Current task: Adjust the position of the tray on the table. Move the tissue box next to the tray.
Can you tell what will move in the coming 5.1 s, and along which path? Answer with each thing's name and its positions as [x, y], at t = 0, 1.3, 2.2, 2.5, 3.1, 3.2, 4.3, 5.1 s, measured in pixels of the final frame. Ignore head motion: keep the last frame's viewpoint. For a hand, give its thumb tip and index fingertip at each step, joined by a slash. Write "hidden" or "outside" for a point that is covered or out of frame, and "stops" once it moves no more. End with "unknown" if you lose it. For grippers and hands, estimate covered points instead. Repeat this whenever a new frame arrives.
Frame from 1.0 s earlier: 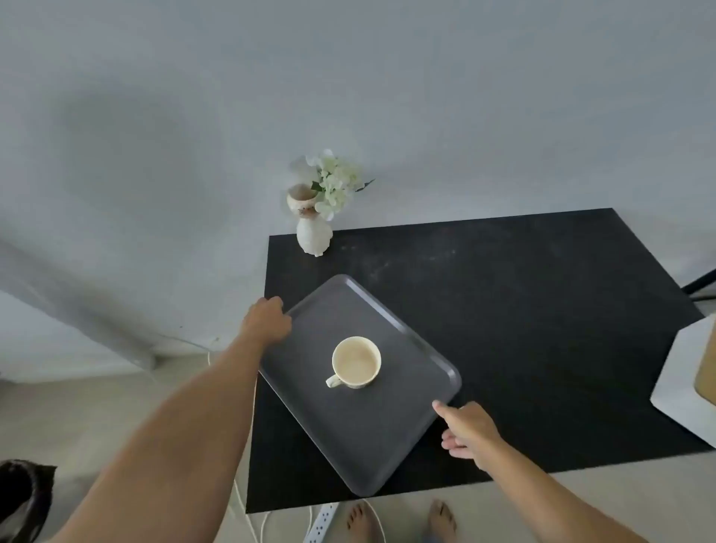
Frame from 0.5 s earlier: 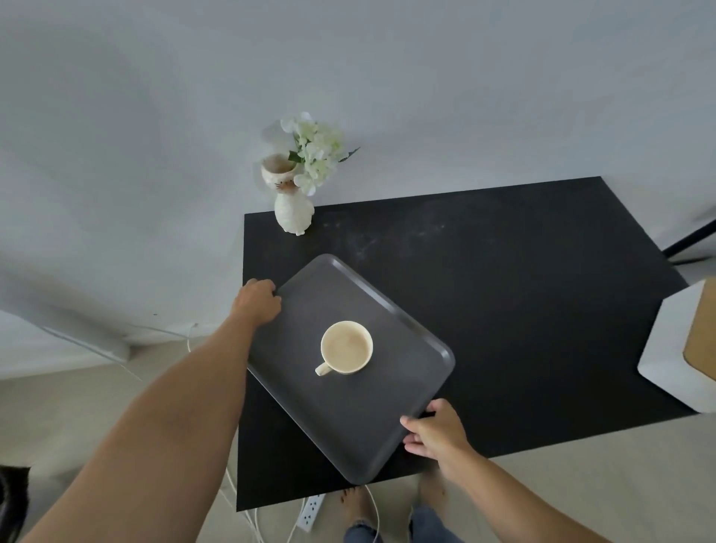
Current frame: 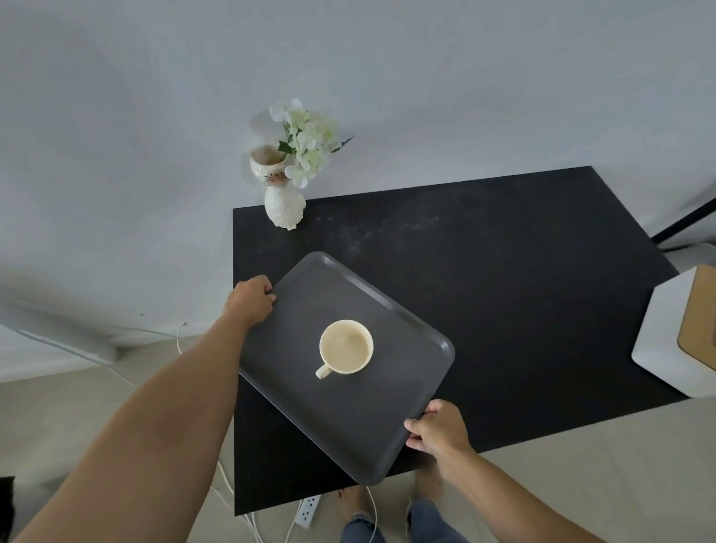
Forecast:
gray rectangular tray: [343, 360] [408, 293] [403, 240] [401, 237] [398, 235] stops
cream mug: [346, 347] [414, 279] [409, 228] [407, 224] [405, 222] stops
left hand: [270, 295]/[267, 296] [322, 298]/[319, 303] [330, 248]/[327, 255] [326, 245]/[324, 249] [323, 243]/[321, 245] [322, 243]/[320, 245] [434, 263]/[406, 271] [681, 339]/[616, 335]
right hand: [412, 422]/[416, 412] [486, 288]/[484, 284] [476, 234]/[476, 236] [474, 232]/[472, 232] [470, 230]/[468, 230] [470, 230]/[469, 230] [582, 237]/[584, 230] outside

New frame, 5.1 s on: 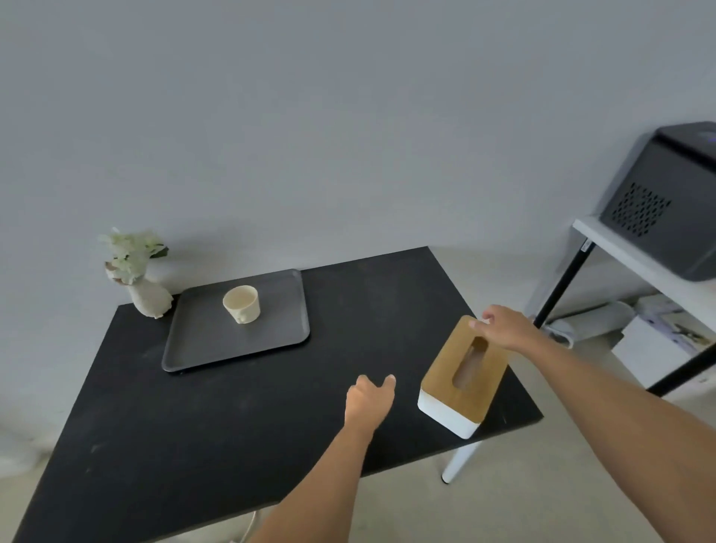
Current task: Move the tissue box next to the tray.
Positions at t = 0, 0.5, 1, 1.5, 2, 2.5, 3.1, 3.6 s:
white tissue box with wooden lid: [464, 375] [471, 371] [457, 366] [397, 343] [358, 299] [346, 271] [338, 257] [336, 255]
left hand: [388, 374]/[363, 379] [449, 379]/[427, 395] [430, 370]/[406, 380] [358, 348]/[365, 345] [320, 307]/[331, 299] [312, 277]/[319, 273] [305, 260]/[311, 258] [302, 257]/[310, 254]
right hand: [471, 320]/[483, 318] [485, 325]/[490, 320] [477, 326]/[478, 323] [428, 318]/[431, 314] [390, 285]/[394, 280] [374, 259]/[378, 254] [366, 247]/[368, 243] [362, 245]/[366, 241]

